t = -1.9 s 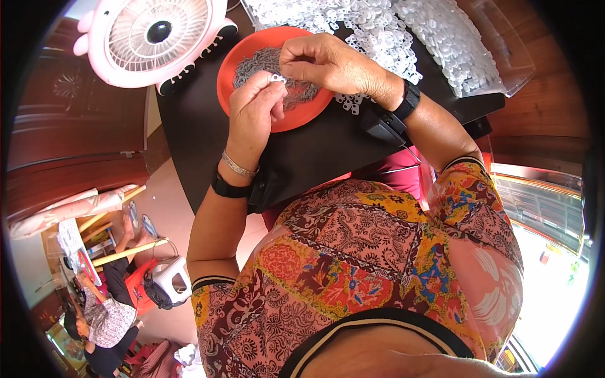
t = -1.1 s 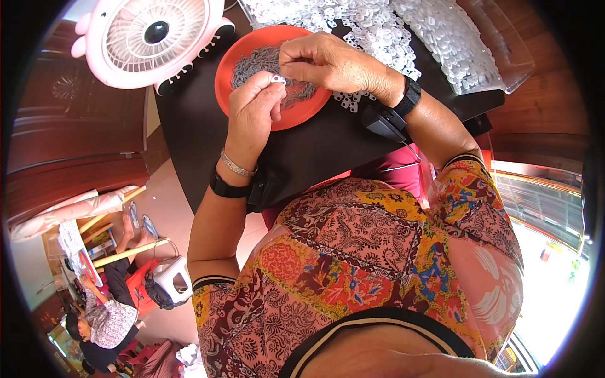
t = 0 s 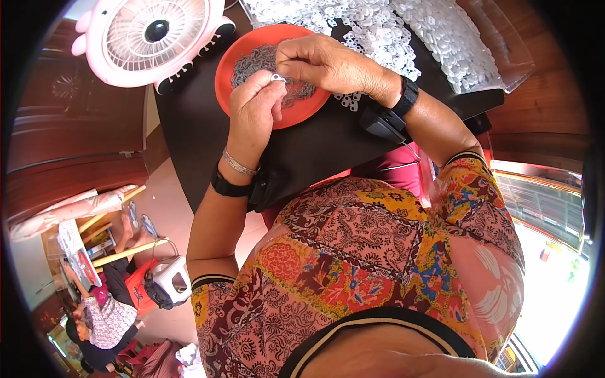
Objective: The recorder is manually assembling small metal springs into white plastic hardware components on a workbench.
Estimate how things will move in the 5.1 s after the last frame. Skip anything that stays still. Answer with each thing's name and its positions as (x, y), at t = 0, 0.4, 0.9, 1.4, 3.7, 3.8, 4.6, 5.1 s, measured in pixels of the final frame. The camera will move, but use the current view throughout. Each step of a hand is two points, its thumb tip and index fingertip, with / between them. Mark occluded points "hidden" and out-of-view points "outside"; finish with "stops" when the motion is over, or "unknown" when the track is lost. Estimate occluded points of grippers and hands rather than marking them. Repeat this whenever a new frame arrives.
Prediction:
right hand: (282, 71)/(291, 72) (284, 68)/(291, 71) (284, 72)/(282, 71) (282, 74)/(285, 72) (328, 35)/(325, 31) (328, 33)/(326, 28) (288, 61)/(275, 55) (283, 62)/(275, 59)

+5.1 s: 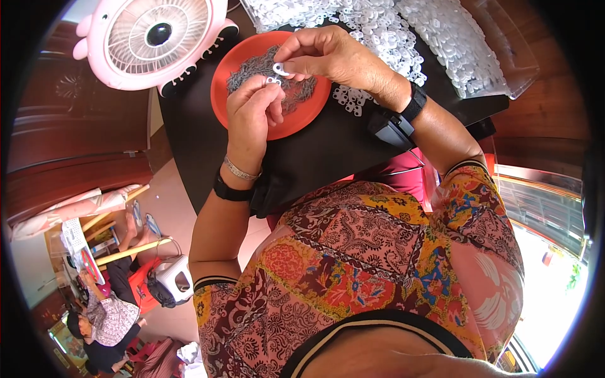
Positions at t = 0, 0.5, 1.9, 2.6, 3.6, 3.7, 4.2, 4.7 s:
small white plastic cover piece: (281, 69) (275, 74) (274, 80) (276, 86) (274, 99) stops
left hand: (271, 85)/(281, 96) (273, 84)/(284, 95) (258, 80)/(278, 86) (260, 87)/(281, 93) (258, 86)/(271, 92) (258, 84)/(270, 88) (238, 76)/(252, 72) (247, 78)/(256, 76)
right hand: (286, 66)/(278, 63) (285, 79)/(275, 70) (275, 99)/(269, 76) (273, 103)/(269, 87) (275, 99)/(263, 78) (274, 94)/(265, 81) (288, 90)/(282, 77) (285, 66)/(282, 58)

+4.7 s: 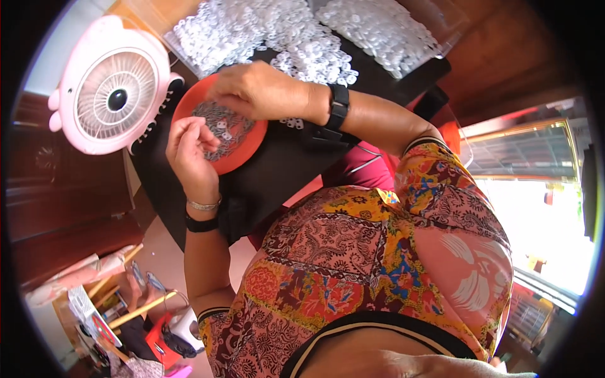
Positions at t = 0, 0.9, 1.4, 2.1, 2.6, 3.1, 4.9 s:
small white plastic base piece: (216, 124) (216, 124) (216, 124) (211, 117) (208, 112) (196, 118) (201, 123)
left hand: (194, 123)/(202, 120) (188, 122)/(194, 116) (168, 120)/(179, 115) (174, 117)/(182, 119) (186, 120)/(195, 121) (199, 119)/(213, 122) (201, 123)/(215, 128)
right hand: (222, 104)/(218, 98) (401, 104)/(403, 103) (380, 131)/(383, 133) (220, 120)/(220, 113) (215, 109)/(215, 107) (209, 116)/(206, 111) (209, 108)/(211, 112)

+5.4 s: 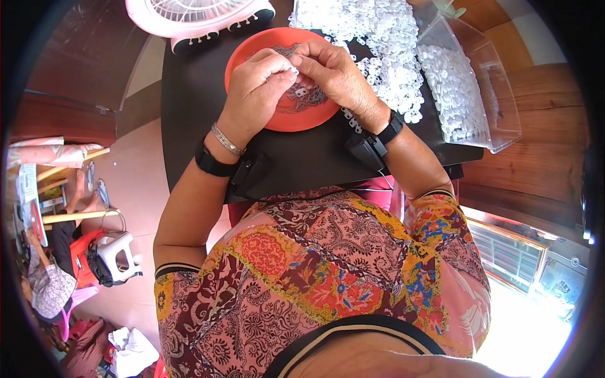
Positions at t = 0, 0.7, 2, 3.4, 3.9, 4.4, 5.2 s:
right hand: (294, 60)/(290, 67) (296, 56)/(294, 65) (294, 60)/(292, 70) (293, 64)/(289, 67) (303, 55)/(293, 54) (296, 58)/(293, 72) (296, 58)/(294, 72)

